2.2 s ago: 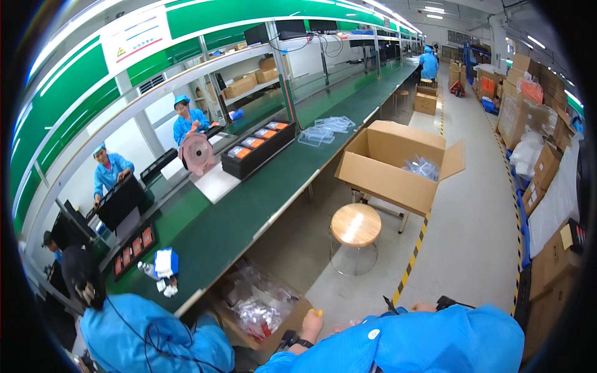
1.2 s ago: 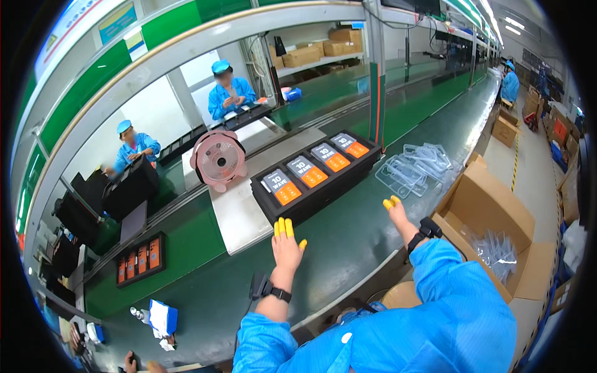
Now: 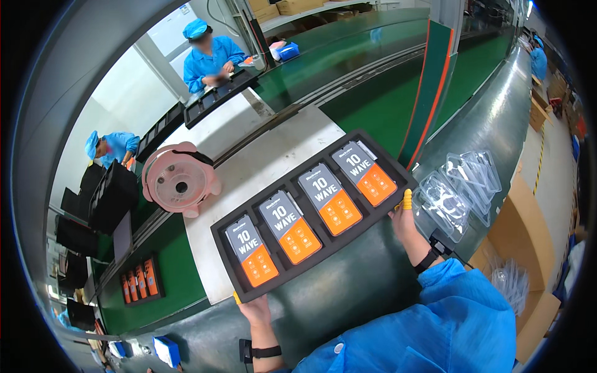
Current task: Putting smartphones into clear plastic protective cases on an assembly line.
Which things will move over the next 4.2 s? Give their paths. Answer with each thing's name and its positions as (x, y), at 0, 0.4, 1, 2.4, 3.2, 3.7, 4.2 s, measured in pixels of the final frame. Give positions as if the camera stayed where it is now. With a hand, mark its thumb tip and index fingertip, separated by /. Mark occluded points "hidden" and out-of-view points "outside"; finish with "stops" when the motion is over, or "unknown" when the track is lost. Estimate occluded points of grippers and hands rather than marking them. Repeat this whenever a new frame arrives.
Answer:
stack of black foam trays with phones: (312, 214) (302, 194) (293, 139) stops
black foam phone tray: (141, 282) (141, 282) (141, 282) (226, 288) (297, 245) (311, 248) (316, 249)
orange smartphone: (126, 289) (126, 289) (126, 289) (126, 289) (126, 289) (126, 289) (247, 271)
clear plastic phone case: hidden hidden hidden hidden (429, 232) (429, 232) (414, 255)
left hand: (230, 293)/(241, 277) (243, 273)/(246, 263) (217, 191)/(227, 187) (290, 301)/(274, 291) (330, 278)/(316, 271) (334, 268)/(318, 263) (257, 284)/(242, 288)
right hand: (405, 192)/(396, 188) (388, 155)/(378, 153) (370, 119)/(369, 121) (321, 308)/(318, 302) (352, 356)/(349, 350) (377, 315)/(375, 310) (422, 278)/(421, 270)

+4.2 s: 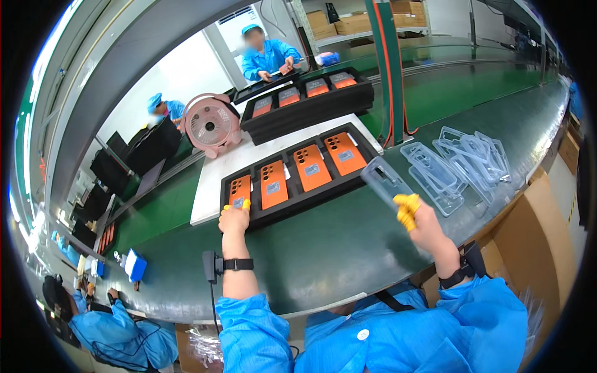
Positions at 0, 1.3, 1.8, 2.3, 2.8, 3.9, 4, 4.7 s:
orange smartphone: (240, 193) (349, 235) (372, 253) (358, 249) (356, 248) (359, 234) (358, 233) (241, 191)
clear plastic phone case: (389, 186) (360, 262) (363, 273) (354, 254) (353, 250) (355, 236) (354, 235) (242, 191)
left hand: (244, 207)/(231, 211) (336, 277)/(319, 238) (345, 286)/(330, 245) (343, 285)/(310, 239) (342, 268)/(326, 253) (355, 271)/(353, 266) (356, 273)/(353, 266) (226, 212)/(239, 219)
right hand: (399, 218)/(397, 203) (367, 239)/(368, 224) (380, 271)/(378, 257) (366, 274)/(365, 224) (356, 274)/(366, 224) (348, 253)/(352, 230) (347, 254)/(352, 231) (415, 199)/(418, 184)

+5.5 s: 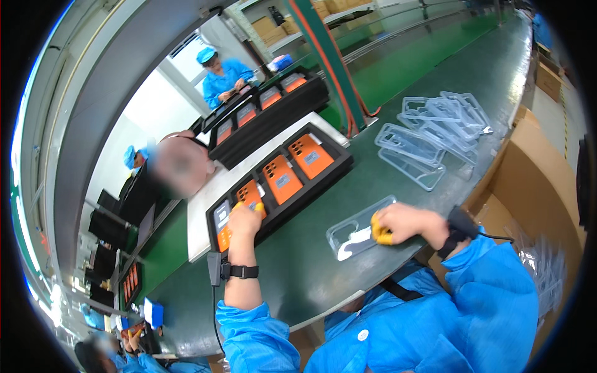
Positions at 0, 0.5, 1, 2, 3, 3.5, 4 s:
orange smartphone: (250, 199) (242, 205) (292, 232) (346, 253) (345, 249) (338, 243) (318, 225)
clear plastic phone case: (362, 228) (351, 232) (356, 246) (341, 258) (345, 250) (338, 244) (317, 225)
left hand: (257, 205)/(244, 209) (231, 205)/(229, 210) (274, 240)/(281, 229) (345, 283)/(301, 249) (334, 273)/(323, 265) (365, 285)/(359, 265) (329, 259)/(329, 252)
right hand: (381, 239)/(378, 235) (363, 245)/(366, 240) (333, 242)/(328, 229) (366, 269)/(344, 226) (350, 257)/(355, 229) (343, 262)/(339, 241) (339, 246)/(340, 218)

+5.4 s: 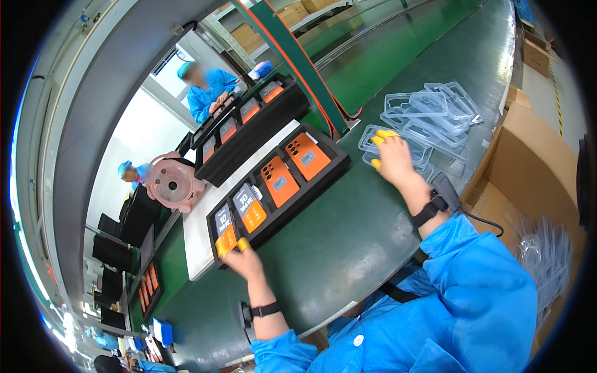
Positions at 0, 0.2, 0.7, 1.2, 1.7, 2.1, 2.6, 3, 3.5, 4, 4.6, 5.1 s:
orange smartphone: (279, 181) (280, 179) (276, 173) (291, 227) (348, 266) (333, 253) (323, 250) (327, 247) (325, 238) (320, 222) (284, 172) (276, 181)
clear plastic phone case: (394, 145) (394, 145) (376, 155) (351, 251) (343, 249) (331, 257) (322, 251) (326, 248) (325, 238) (320, 222) (284, 173) (276, 181)
left hand: (239, 239)/(223, 237) (277, 196)/(267, 193) (266, 179)/(269, 180) (292, 261)/(295, 247) (331, 283)/(304, 247) (331, 283)/(294, 248) (321, 269)/(310, 259) (318, 266)/(308, 258) (309, 251)/(299, 242) (341, 248)/(343, 246) (327, 236)/(318, 228) (321, 236)/(317, 230)
right hand: (376, 160)/(374, 139) (386, 153)/(385, 145) (383, 139)/(377, 128) (323, 211)/(316, 206) (354, 265)/(346, 257) (355, 272)/(333, 226) (336, 274)/(334, 218) (334, 264)/(332, 218) (327, 253)/(342, 220) (311, 238)/(319, 213) (279, 173)/(289, 160) (396, 159)/(396, 144)

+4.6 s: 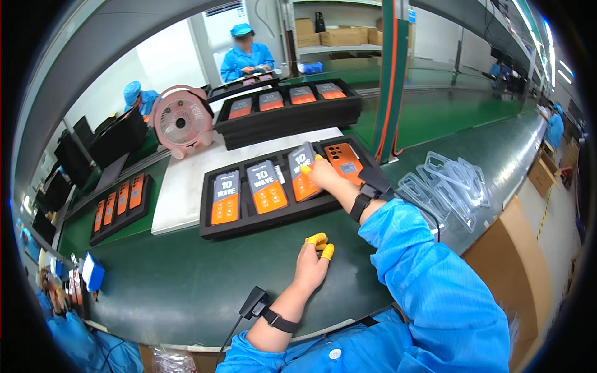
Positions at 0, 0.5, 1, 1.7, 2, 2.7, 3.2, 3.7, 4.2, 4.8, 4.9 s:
orange smartphone: (345, 162) (345, 162) (345, 162) (338, 162) (345, 157) (342, 249) (335, 248) (331, 244) (331, 232) (336, 149) (342, 160)
clear plastic phone case: (424, 194) (422, 196) (365, 255) (357, 262) (362, 261) (343, 255) (336, 248) (332, 244) (331, 233) (336, 149) (342, 160)
left hand: (329, 248)/(322, 238) (324, 247)/(319, 239) (321, 246)/(316, 236) (338, 286)/(329, 241) (331, 284)/(323, 236) (327, 276)/(306, 226) (331, 272)/(316, 245) (312, 254)/(304, 249) (339, 274)/(339, 262) (316, 246)/(313, 235) (308, 242)/(305, 233)
right hand: (300, 170)/(312, 162) (410, 204)/(415, 192) (363, 244)/(358, 233) (335, 163)/(352, 152) (354, 168)/(359, 156) (356, 267)/(350, 218) (340, 266)/(350, 221) (342, 251)/(354, 226) (335, 245)/(337, 233) (338, 153)/(334, 154) (341, 159)/(348, 160)

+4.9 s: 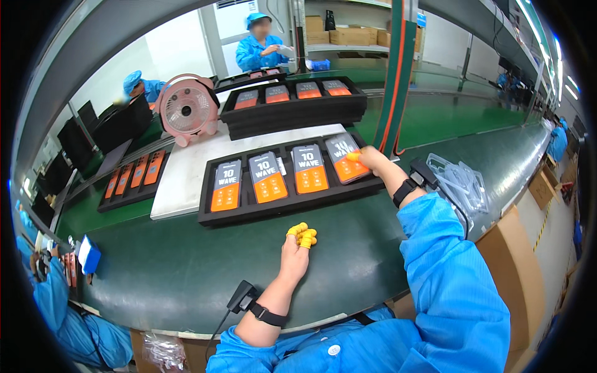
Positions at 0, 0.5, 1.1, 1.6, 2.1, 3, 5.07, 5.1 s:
black foam tray with four orange phones: (133, 178) (133, 178) (133, 178) (131, 182) (132, 192) (187, 271) (206, 275) (206, 275)
clear plastic phone case: hidden hidden hidden hidden hidden (452, 191) (409, 190) (410, 187)
left hand: (307, 234)/(305, 226) (273, 228)/(270, 218) (143, 220)/(138, 213) (157, 192)/(154, 187) (138, 214)/(131, 212) (227, 327)/(212, 319) (324, 294)/(317, 295) (322, 298)/(315, 299)
right hand: (346, 156)/(352, 158) (350, 178)/(351, 171) (263, 297)/(264, 288) (248, 304)/(247, 296) (237, 299)/(245, 295) (335, 255)/(337, 244) (406, 209)/(408, 200) (411, 205)/(412, 201)

